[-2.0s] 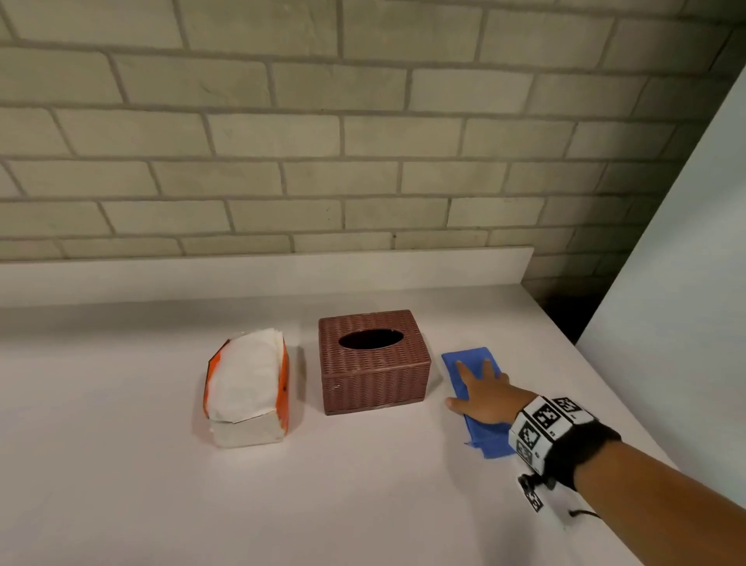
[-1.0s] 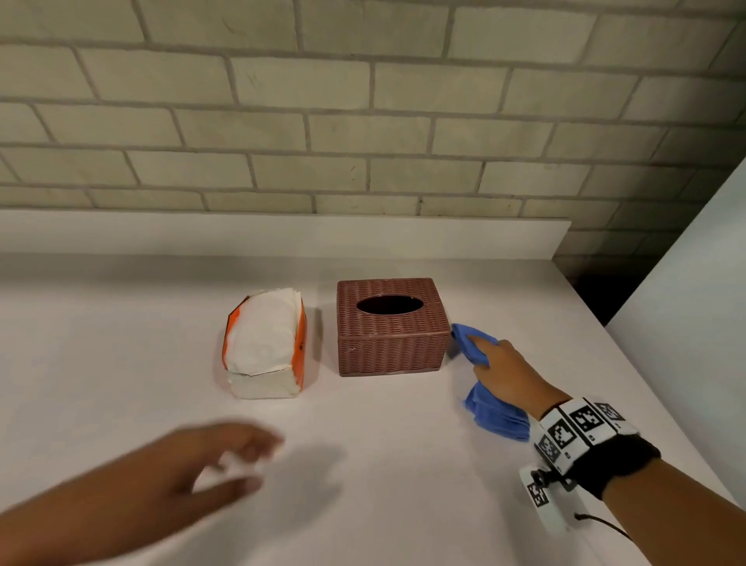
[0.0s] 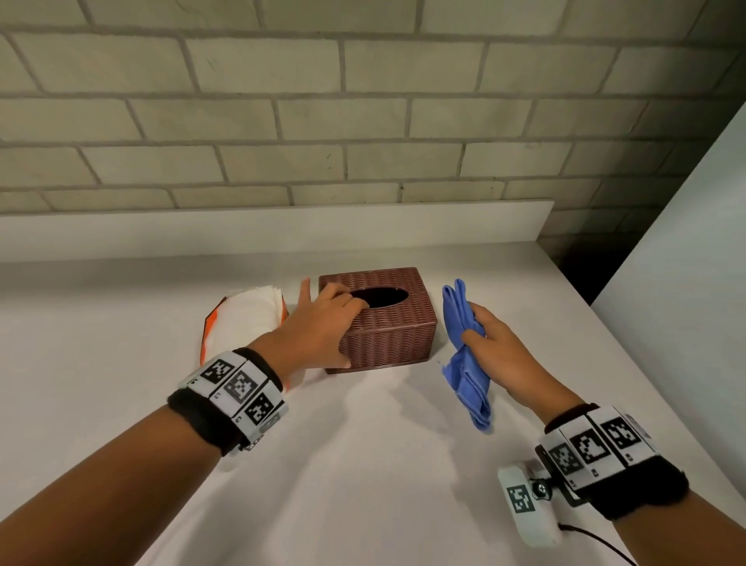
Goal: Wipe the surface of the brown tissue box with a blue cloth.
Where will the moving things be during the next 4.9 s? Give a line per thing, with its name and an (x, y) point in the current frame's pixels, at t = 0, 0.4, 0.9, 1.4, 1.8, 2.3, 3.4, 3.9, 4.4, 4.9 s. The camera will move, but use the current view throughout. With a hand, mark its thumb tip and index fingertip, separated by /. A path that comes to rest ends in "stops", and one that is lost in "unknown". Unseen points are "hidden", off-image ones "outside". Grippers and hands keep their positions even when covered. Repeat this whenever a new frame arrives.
blue cloth: (466, 356) (453, 334) (441, 324) (462, 300) (441, 279) (365, 325) (413, 324) (419, 320) (425, 321) (443, 310)
brown woven tissue box: (379, 319) (382, 328) (393, 343) (399, 325) (389, 335) (386, 313) (353, 324) (354, 327) (358, 329) (349, 320)
left hand: (354, 360)/(368, 301) (352, 366)/(375, 312) (376, 368)/(391, 283) (385, 376)/(333, 270) (371, 342)/(314, 284) (356, 320)/(303, 286) (335, 337)/(301, 282) (336, 346)/(301, 285) (324, 352)/(305, 289) (273, 342)/(322, 310)
right hand: (464, 330)/(450, 302) (440, 317)/(422, 294) (412, 360)/(402, 318) (431, 333)/(418, 307) (411, 276)/(422, 198) (356, 316)/(348, 275) (411, 299)/(435, 249) (421, 287)/(442, 241) (428, 283)/(432, 240) (413, 315)/(416, 221)

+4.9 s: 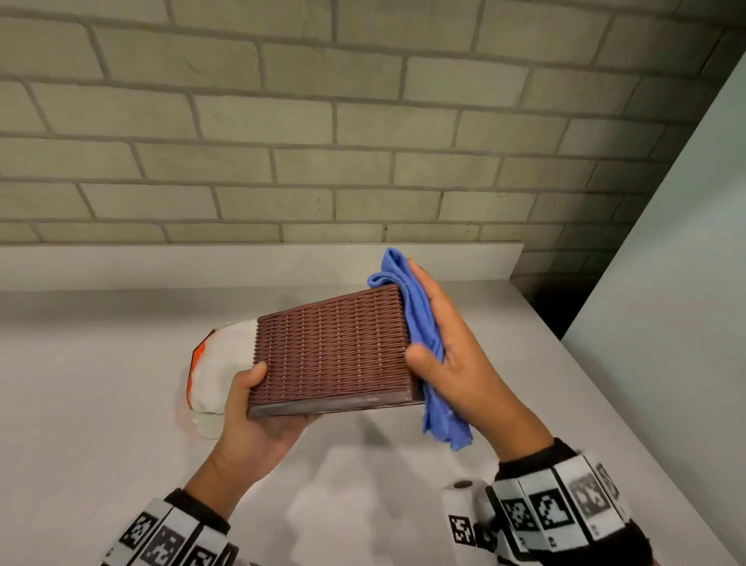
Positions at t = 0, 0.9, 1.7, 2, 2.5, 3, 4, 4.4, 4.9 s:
blue cloth: (425, 341) (414, 347) (442, 361) (382, 362) (445, 355) (436, 343) (432, 332) (425, 326) (441, 341)
brown woven tissue box: (336, 352) (364, 352) (366, 358) (360, 365) (380, 361) (369, 334) (373, 329) (360, 357) (374, 348)
left hand: (268, 371)/(313, 342) (386, 452)/(360, 255) (372, 434)/(353, 302) (381, 427)/(371, 309) (398, 421)/(353, 278) (334, 387)/(308, 274) (343, 303)/(354, 275) (364, 312)/(391, 309) (333, 317)/(360, 293)
right hand: (399, 345)/(401, 262) (372, 420)/(374, 257) (423, 307)/(413, 272) (361, 350)/(368, 279) (447, 303)/(426, 276) (439, 312)/(448, 273) (444, 290)/(438, 247) (368, 339)/(351, 300) (441, 304)/(419, 264)

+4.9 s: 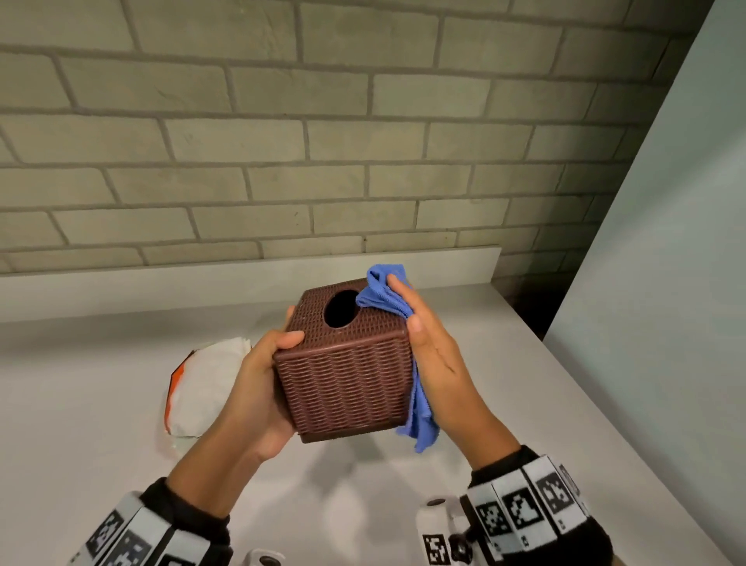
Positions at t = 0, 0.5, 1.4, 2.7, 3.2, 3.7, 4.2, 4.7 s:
blue cloth: (409, 350) (421, 370) (367, 337) (378, 343) (384, 351) (383, 351) (415, 345) (432, 366)
brown woven tissue box: (346, 361) (348, 376) (370, 342) (337, 373) (334, 378) (336, 379) (334, 378) (348, 359)
left hand: (304, 333)/(332, 307) (306, 350)/(339, 343) (346, 338)/(367, 359) (335, 374)/(309, 336) (334, 383)/(311, 338) (323, 378)/(322, 354) (282, 354)/(310, 375) (267, 321)/(326, 350)
right hand: (406, 314)/(386, 276) (395, 305)/(391, 302) (345, 377)/(349, 318) (362, 315)/(358, 278) (349, 329)/(349, 292) (345, 354)/(343, 323) (376, 352)/(382, 281) (400, 326)/(386, 303)

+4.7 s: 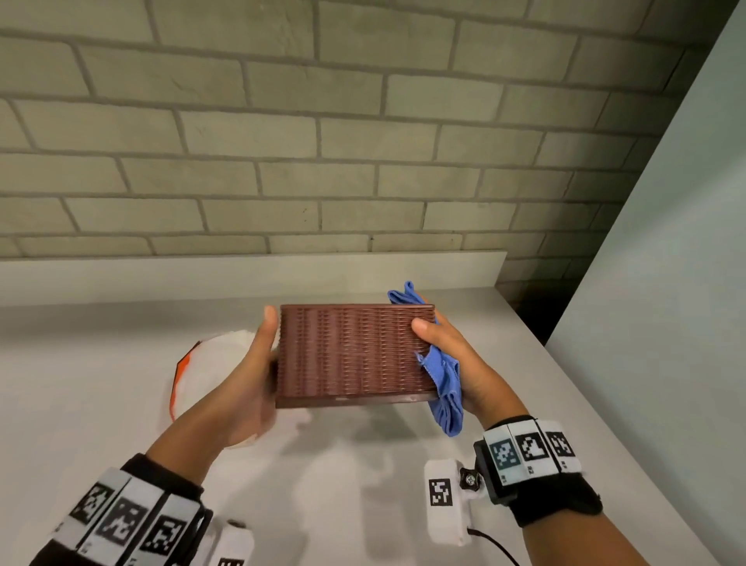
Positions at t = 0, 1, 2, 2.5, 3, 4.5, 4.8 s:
blue cloth: (437, 365) (377, 326) (384, 319) (414, 347) (425, 350) (330, 332) (335, 330)
brown woven tissue box: (354, 355) (328, 377) (346, 387) (340, 385) (340, 382) (332, 394) (344, 386)
flat dark brown tissue box lid: hidden (337, 417) (355, 410) (351, 400) (347, 407) (333, 433) (330, 437)
left hand: (277, 314)/(332, 345) (297, 331)/(321, 328) (309, 348)/(339, 377) (294, 348)/(321, 371) (290, 326)/(318, 356) (350, 398)/(320, 321) (358, 389)/(328, 323)
right hand: (407, 324)/(393, 301) (364, 336)/(357, 329) (394, 304)/(380, 309) (376, 343)/(385, 296) (385, 380)/(384, 292) (324, 310)/(305, 293) (312, 326)/(301, 310)

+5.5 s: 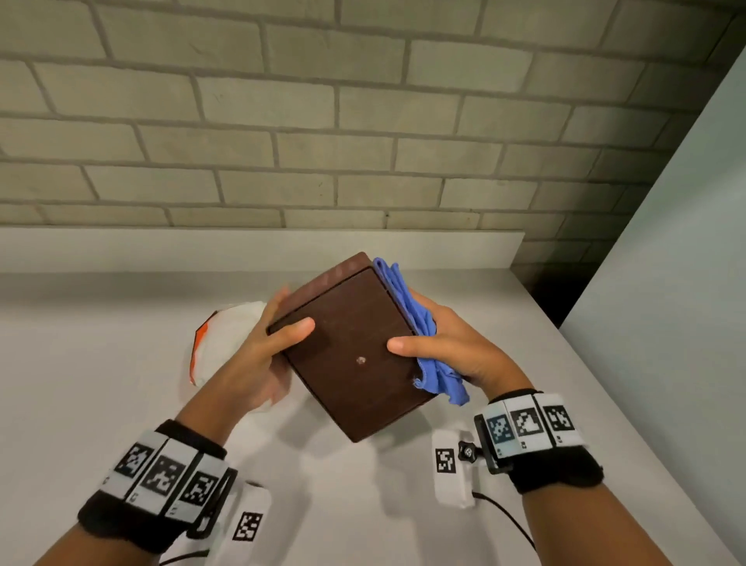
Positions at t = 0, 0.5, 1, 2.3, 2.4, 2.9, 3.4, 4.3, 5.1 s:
blue cloth: (421, 330) (403, 332) (397, 334) (423, 335) (419, 333) (397, 329) (402, 344) (370, 337) (409, 344)
brown woven tissue box: (353, 344) (359, 352) (347, 349) (344, 343) (343, 345) (349, 375) (359, 379) (381, 383) (370, 375)
flat dark brown tissue box lid: (358, 356) (365, 392) (355, 383) (348, 336) (348, 337) (349, 360) (354, 367) (386, 369) (372, 359)
left hand: (320, 337)/(317, 286) (365, 368)/(326, 259) (343, 354)/(303, 268) (300, 289)/(318, 302) (299, 289)/(316, 303) (322, 304)/(345, 332) (324, 311)/(357, 341) (335, 314)/(364, 338) (337, 312)/(351, 343)
right hand: (382, 343)/(379, 288) (377, 380)/(364, 277) (387, 299)/(377, 274) (418, 319)/(424, 296) (412, 319)/(421, 302) (352, 327)/(352, 295) (363, 327)/(347, 300) (342, 346)/(348, 307) (405, 320)/(414, 297)

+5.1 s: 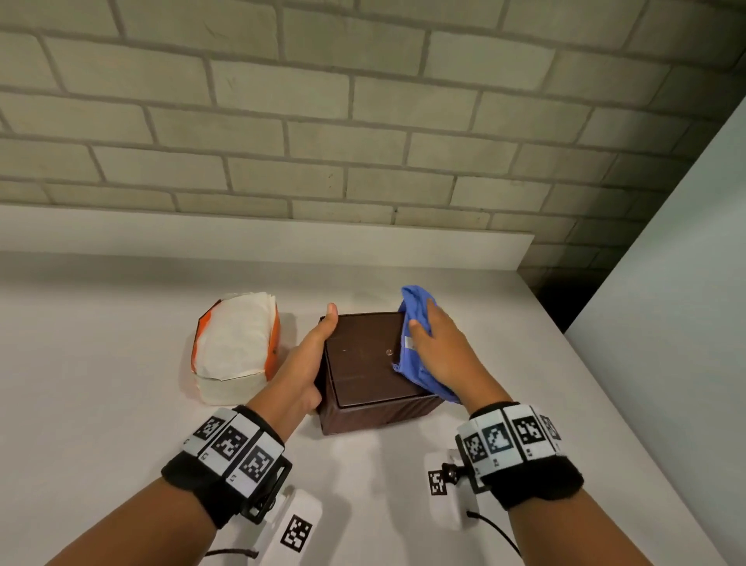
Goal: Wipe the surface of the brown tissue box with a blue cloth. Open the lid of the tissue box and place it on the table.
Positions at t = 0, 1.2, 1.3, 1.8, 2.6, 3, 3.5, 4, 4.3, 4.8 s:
blue cloth: (417, 343) (503, 382) (499, 391) (496, 393) (491, 380) stops
brown woven tissue box: (374, 372) (378, 347) stops
flat dark brown tissue box lid: (378, 356) (379, 330) (380, 330) (377, 332) (372, 331) (376, 330) (376, 330) (374, 331) (374, 332) (324, 320)
left hand: (344, 307)/(356, 339) (337, 285)/(345, 315) (335, 286)/(345, 316) (328, 289)/(334, 313) (331, 386)/(307, 309) (343, 398)/(306, 309) (346, 385)/(322, 305) (343, 382)/(319, 306) (343, 386)/(321, 307) (339, 392)/(333, 330)
right hand: (412, 318)/(421, 295) (500, 366)/(491, 342) (484, 380)/(488, 352) (465, 396)/(480, 364) (379, 365)/(390, 296) (326, 376)/(328, 321) (324, 369)/(329, 321) (336, 364)/(325, 325) (338, 357)/(324, 323) (339, 343)/(307, 322)

